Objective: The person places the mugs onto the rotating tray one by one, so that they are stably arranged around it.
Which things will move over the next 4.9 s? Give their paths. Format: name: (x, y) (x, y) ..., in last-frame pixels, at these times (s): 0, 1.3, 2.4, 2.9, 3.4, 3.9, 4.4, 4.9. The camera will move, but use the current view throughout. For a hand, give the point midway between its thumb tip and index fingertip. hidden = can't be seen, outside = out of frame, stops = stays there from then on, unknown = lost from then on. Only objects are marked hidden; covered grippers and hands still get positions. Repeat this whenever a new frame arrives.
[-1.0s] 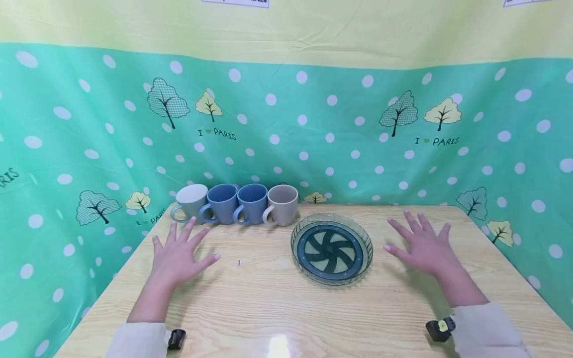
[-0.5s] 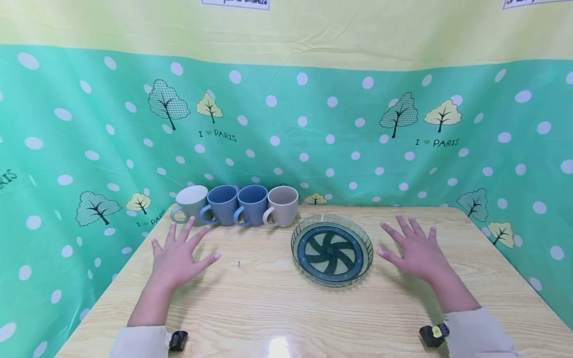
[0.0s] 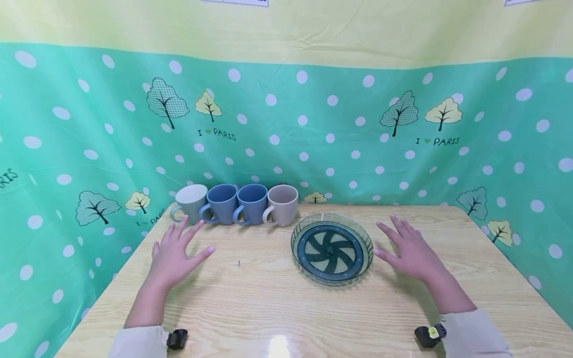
left hand: (201, 235) (176, 228) (171, 220) (170, 219) (169, 215) (169, 213) (170, 214) (168, 220)

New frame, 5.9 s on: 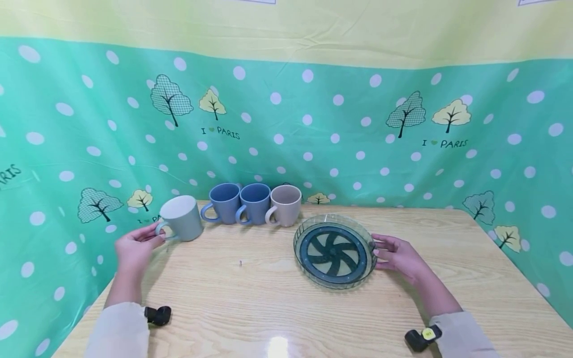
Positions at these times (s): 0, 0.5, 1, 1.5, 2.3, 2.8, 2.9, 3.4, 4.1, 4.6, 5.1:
pale green mug: (182, 218) (180, 223) (180, 224) (185, 223) (198, 221) (205, 220) (207, 220) (215, 220) (224, 221) (233, 220) (241, 220)
left hand: (156, 230) (150, 237) (150, 239) (154, 237) (166, 234) (172, 232) (173, 231) (181, 230) (190, 230) (199, 229) (208, 227)

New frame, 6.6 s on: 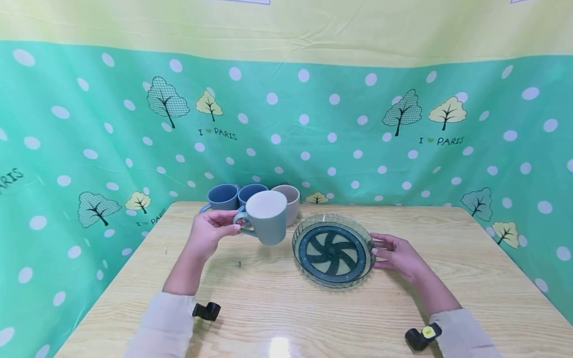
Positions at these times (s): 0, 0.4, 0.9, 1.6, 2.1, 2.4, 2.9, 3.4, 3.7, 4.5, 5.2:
pale green mug: (267, 217) (273, 214) (279, 213) (291, 210) (302, 209) (307, 209) (315, 210) (322, 214) (327, 214) (333, 214) (337, 215)
left hand: (236, 221) (241, 218) (249, 217) (260, 213) (272, 209) (277, 208) (287, 209) (296, 212) (300, 213) (308, 214) (310, 213)

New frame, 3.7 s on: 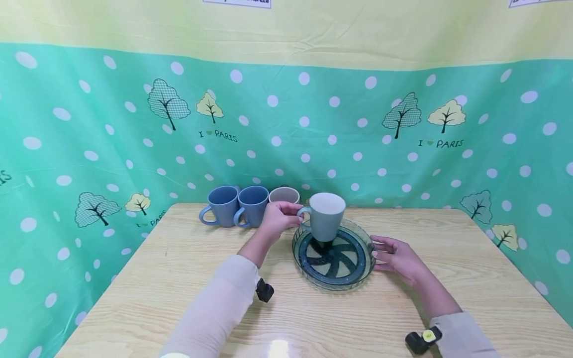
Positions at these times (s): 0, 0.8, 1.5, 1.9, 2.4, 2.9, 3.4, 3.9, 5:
pale green mug: (327, 216) (335, 216) (339, 214) (339, 213) (345, 223) stops
left hand: (300, 214) (308, 215) (310, 214) (311, 212) (309, 212) (303, 214) (297, 217) (290, 219) (272, 219)
right hand: (371, 246) (371, 246) (370, 246) (370, 247) (370, 248) (368, 240) (363, 234) (363, 236) (367, 244)

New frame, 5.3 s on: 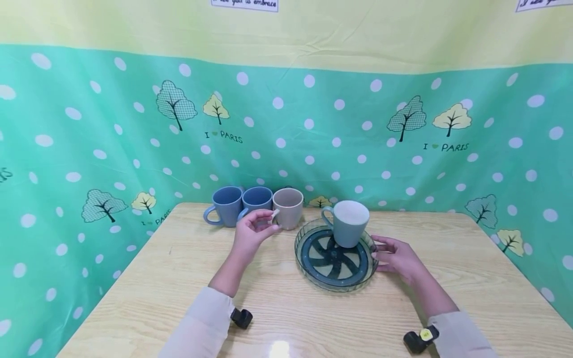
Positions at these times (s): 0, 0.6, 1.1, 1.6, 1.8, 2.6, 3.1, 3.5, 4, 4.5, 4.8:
left hand: (271, 221) (255, 222) (243, 223) (234, 224) (229, 223) (205, 218) stops

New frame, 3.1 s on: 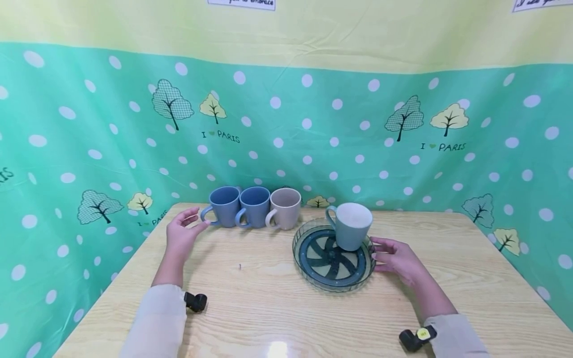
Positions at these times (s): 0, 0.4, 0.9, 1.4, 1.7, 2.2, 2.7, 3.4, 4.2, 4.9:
blue mug: (225, 206) (225, 206) (225, 205) (225, 205) (223, 207) (223, 206) (219, 207) stops
left hand: (198, 216) (200, 216) (201, 216) (201, 218) (200, 218) (198, 218) (193, 219) (188, 223) stops

